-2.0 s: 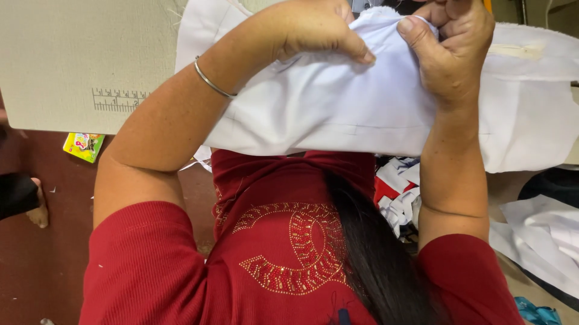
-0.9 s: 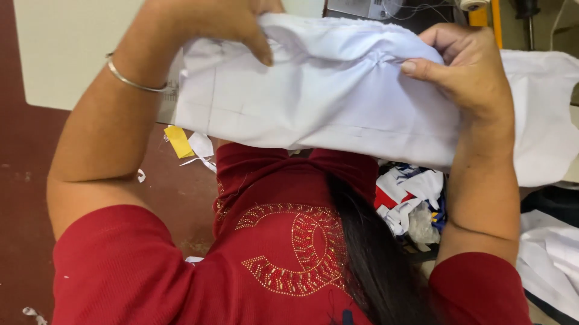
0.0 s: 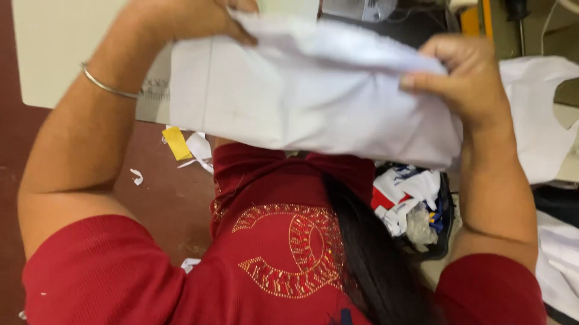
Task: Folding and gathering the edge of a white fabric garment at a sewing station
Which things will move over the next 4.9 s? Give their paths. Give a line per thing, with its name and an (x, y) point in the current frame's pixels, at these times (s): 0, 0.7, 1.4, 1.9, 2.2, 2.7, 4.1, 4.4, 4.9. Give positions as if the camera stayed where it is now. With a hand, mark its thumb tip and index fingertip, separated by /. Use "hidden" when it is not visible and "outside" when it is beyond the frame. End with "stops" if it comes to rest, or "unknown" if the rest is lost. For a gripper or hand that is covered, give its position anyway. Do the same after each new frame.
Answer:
left hand: (258, 51)/(261, 42) (351, 60)/(354, 40) (338, 49)/(336, 32) (337, 56)/(340, 44) (326, 77)/(338, 56) (392, 38)/(384, 34) (389, 47)/(363, 30) (388, 45)/(366, 30) (389, 50)/(372, 44)
right hand: (399, 81)/(413, 77) (394, 65)/(400, 55) (398, 79)/(399, 66) (399, 101)/(389, 85) (422, 73)/(413, 59) (423, 48)/(430, 21) (397, 65)/(400, 58) (384, 59)/(391, 51) (395, 69)/(391, 66)

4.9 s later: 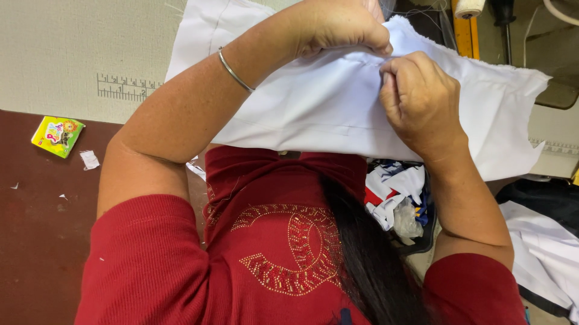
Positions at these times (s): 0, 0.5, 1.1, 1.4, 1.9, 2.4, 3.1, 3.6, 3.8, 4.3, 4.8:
white fabric garment: (353, 97) (351, 96) (348, 98) (356, 86) (356, 98) (348, 93) (337, 95) (347, 95) (356, 99) stops
left hand: (384, 53)/(369, 47) (373, 49)/(357, 36) (356, 71)/(350, 63) (324, 56)/(324, 39) (321, 64)/(342, 45) (262, 36)/outside (345, 49)/(345, 42) (356, 70)/(359, 68) (353, 73)/(347, 92) (350, 79)/(352, 91) (346, 81)/(314, 106)
right hand: (391, 72)/(388, 70) (382, 72)/(375, 78) (383, 65)/(377, 66) (415, 67)/(408, 69) (362, 64)/(381, 56) (395, 41)/(396, 47) (372, 101)/(373, 91) (387, 74)/(390, 75) (387, 72)/(387, 70) (389, 74)/(384, 79) (405, 75)/(401, 79)

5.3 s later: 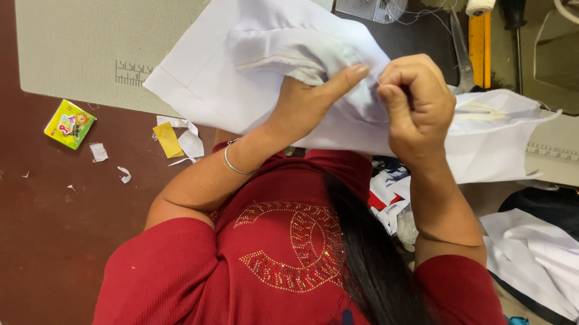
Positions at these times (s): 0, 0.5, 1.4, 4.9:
white fabric garment: (357, 97) (320, 67) (287, 72) hidden
left hand: (365, 72)/(362, 75) (359, 79)/(351, 91) (342, 88)/(346, 79) unknown
right hand: (388, 80)/(385, 91) (401, 89)/(394, 94) (380, 94)/(381, 111) (368, 192)/(396, 153)

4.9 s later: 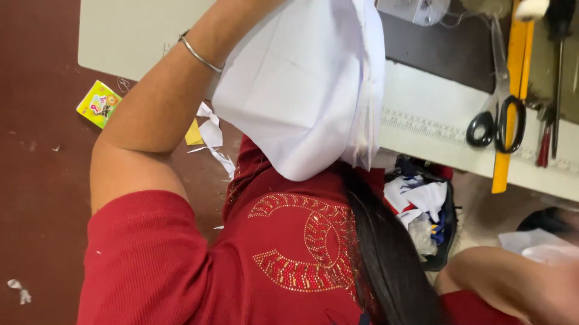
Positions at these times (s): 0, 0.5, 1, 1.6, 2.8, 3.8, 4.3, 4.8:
white fabric garment: hidden (343, 84) (382, 91) (386, 86) (385, 84) (389, 88) (390, 82) (388, 79)
right hand: (404, 198)/(436, 163) (507, 107)/(510, 112) (498, 51)/(503, 56) (517, 24)/(543, 16) (441, 50)/(442, 49) (510, 59)/(515, 55) unknown

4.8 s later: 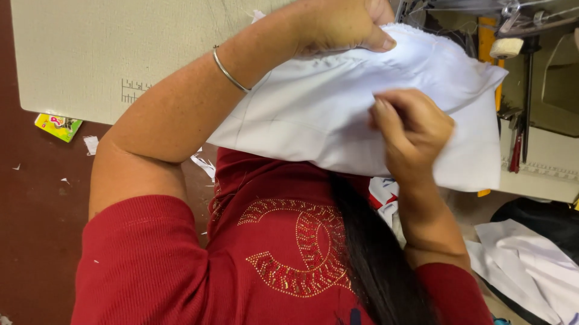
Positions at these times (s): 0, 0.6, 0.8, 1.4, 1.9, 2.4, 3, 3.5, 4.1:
white fabric garment: (357, 104) (356, 112) (356, 111) (359, 111) (358, 113) (356, 114) (359, 114) (366, 122) (366, 126)
left hand: (390, 51)/(383, 55) (387, 52)/(373, 40) (389, 52)/(378, 45) (386, 53)/(375, 47) (388, 57)/(378, 49) (376, 65)/(379, 50) (375, 86)/(361, 76) (347, 99)/(337, 78) (340, 86)/(325, 69)
right hand: (384, 105)/(381, 107) (381, 71)/(377, 79) (383, 73)/(381, 82) (385, 80)/(385, 83) (380, 75)/(380, 74) (381, 86)/(368, 92) (386, 79)/(376, 79) (384, 107)/(375, 112) (351, 88)/(360, 44)

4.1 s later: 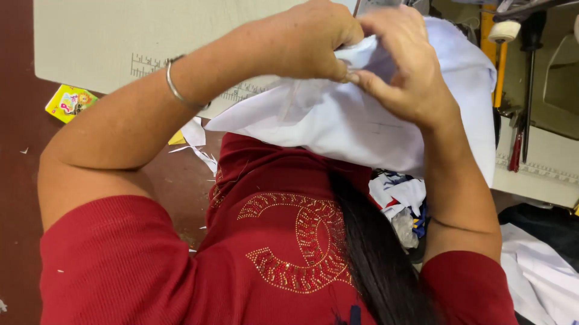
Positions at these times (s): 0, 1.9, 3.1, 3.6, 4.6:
white fabric garment: (366, 113) (330, 77) (377, 99) (372, 103) (361, 114)
left hand: (343, 74)/(329, 55) outside (395, 64)/(397, 50) (388, 81)/(393, 65) (385, 88)/(370, 96)
right hand: (353, 73)/(364, 30) (386, 64)/(406, 65) (428, 74)/(436, 71) (429, 72)/(426, 79) (397, 101)/(395, 120)

